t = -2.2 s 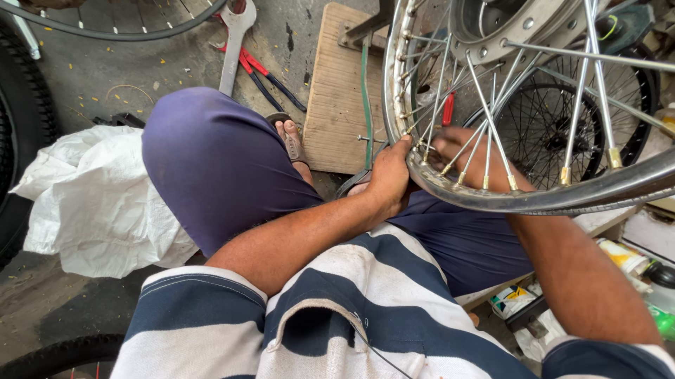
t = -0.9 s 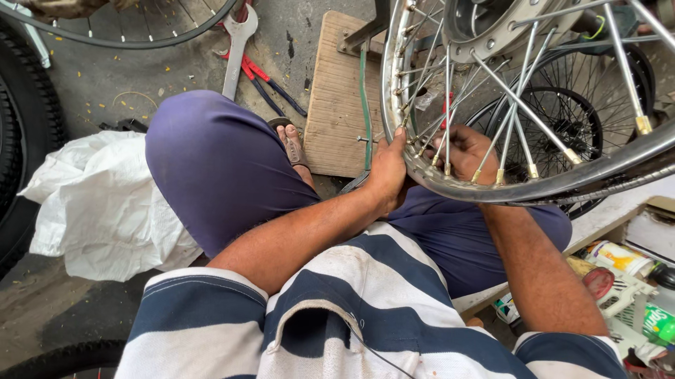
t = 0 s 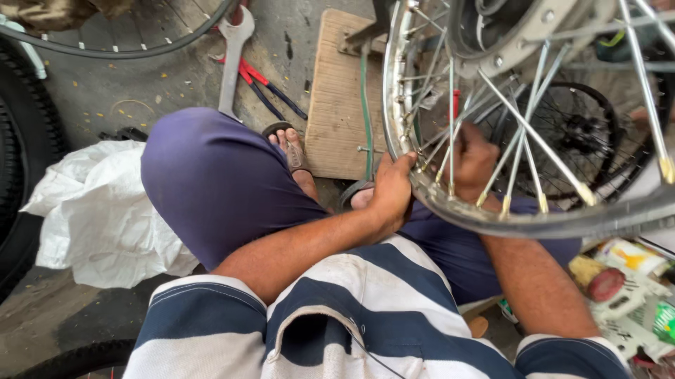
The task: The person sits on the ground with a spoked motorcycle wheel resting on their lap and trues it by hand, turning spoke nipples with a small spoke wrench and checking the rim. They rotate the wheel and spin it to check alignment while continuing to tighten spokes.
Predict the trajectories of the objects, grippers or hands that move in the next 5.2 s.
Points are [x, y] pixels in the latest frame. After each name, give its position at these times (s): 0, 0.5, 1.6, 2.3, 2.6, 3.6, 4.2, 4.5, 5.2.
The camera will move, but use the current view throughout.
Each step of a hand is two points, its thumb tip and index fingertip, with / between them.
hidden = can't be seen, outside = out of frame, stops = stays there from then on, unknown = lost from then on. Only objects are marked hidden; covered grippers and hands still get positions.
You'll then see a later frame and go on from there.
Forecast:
chrome spoked motorcycle wheel: [522, 84] [511, 82] [524, 68] [523, 74] [524, 73] [525, 74] [530, 70] [530, 70] [515, 83]
small metal spoke wrench: [432, 161] [415, 142] [434, 150] [440, 165] [441, 165] [424, 148] [439, 159] [437, 157] [420, 139]
left hand: [411, 155]/[415, 148] [405, 152]/[408, 143] [406, 137]/[414, 138] [409, 138]/[411, 136] [409, 138]/[411, 139] [409, 145]/[414, 140] [409, 137]/[414, 135] [412, 142]/[416, 140] [404, 151]/[408, 147]
right hand: [455, 127]/[453, 118] [423, 96]/[418, 98] [444, 139]/[447, 118] [453, 169]/[459, 161] [451, 174]/[452, 164] [421, 89]/[418, 106] [452, 150]/[446, 161] [453, 144]/[446, 153] [423, 70]/[415, 82]

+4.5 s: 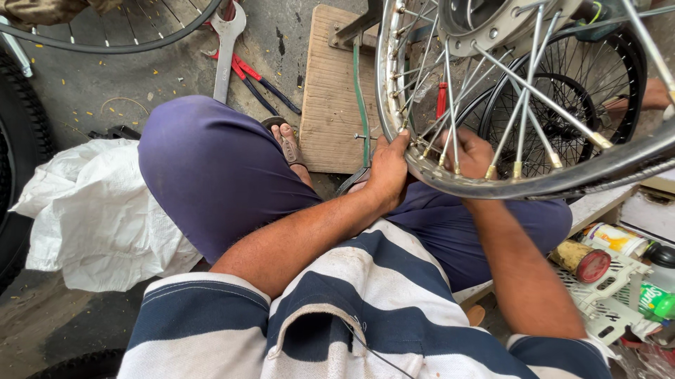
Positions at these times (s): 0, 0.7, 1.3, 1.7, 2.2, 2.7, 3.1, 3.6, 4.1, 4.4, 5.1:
chrome spoked motorcycle wheel: [513, 61] [500, 74] [511, 58] [511, 61] [506, 72] [501, 71] [512, 49] [518, 57] [517, 58] [519, 56] [511, 68]
small metal spoke wrench: [428, 148] [411, 132] [429, 147] [429, 149] [424, 152] [414, 136] [429, 117] [426, 139] stops
left hand: [404, 134]/[407, 133] [396, 144]/[399, 141] [401, 133]/[404, 129] [401, 133]/[405, 131] [399, 138]/[404, 135] [396, 138]/[401, 137] [388, 118]/[396, 125] [399, 123]/[408, 130] [398, 123]/[407, 126] [400, 125]/[409, 129] [408, 148]/[409, 139]
right hand: [444, 135]/[437, 144] [412, 64]/[405, 76] [439, 140]/[432, 141] [438, 143]/[430, 145] [431, 133]/[427, 138] [430, 66]/[421, 78] [430, 99]/[431, 114] [432, 139]/[433, 125] [431, 135]/[427, 131] [435, 138]/[432, 128] [429, 76]/[418, 87]

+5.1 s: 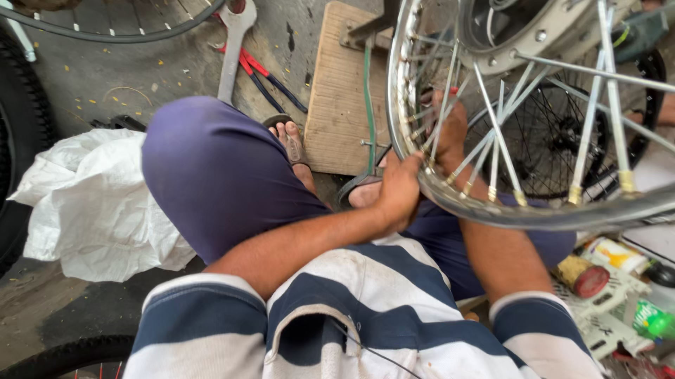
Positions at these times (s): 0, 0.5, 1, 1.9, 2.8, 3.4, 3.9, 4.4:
chrome spoked motorcycle wheel: [527, 78] [534, 67] [535, 69] [523, 83] [535, 64] [529, 74] [529, 72] [538, 60]
left hand: [415, 153]/[416, 143] [415, 143]/[425, 146] [410, 132]/[419, 133] [409, 149]/[415, 149] [409, 133]/[417, 133] [410, 143]/[418, 141] [411, 145]/[417, 143] [416, 141]/[422, 137]
right hand: [442, 81]/[429, 91] [420, 100]/[417, 115] [455, 140]/[453, 141] [437, 84]/[427, 99] [446, 152]/[445, 140] [445, 116]/[438, 124] [419, 110]/[415, 111] [426, 139]/[430, 122]

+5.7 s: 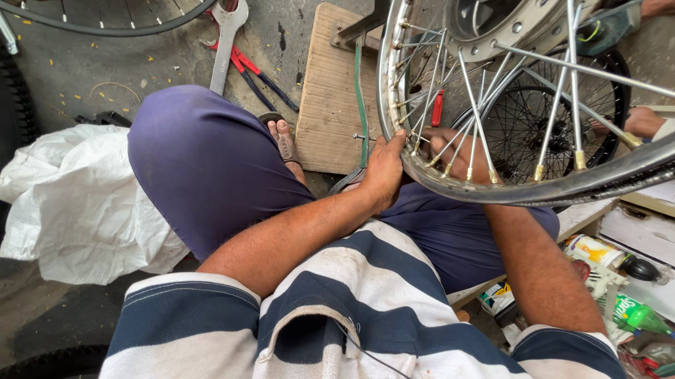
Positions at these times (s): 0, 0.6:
chrome spoked motorcycle wheel: [517, 65] [502, 84]
small metal spoke wrench: [424, 142] [411, 148]
left hand: [399, 131]/[408, 133] [401, 147]/[406, 147]
right hand: [430, 142]/[425, 134] [419, 83]/[410, 90]

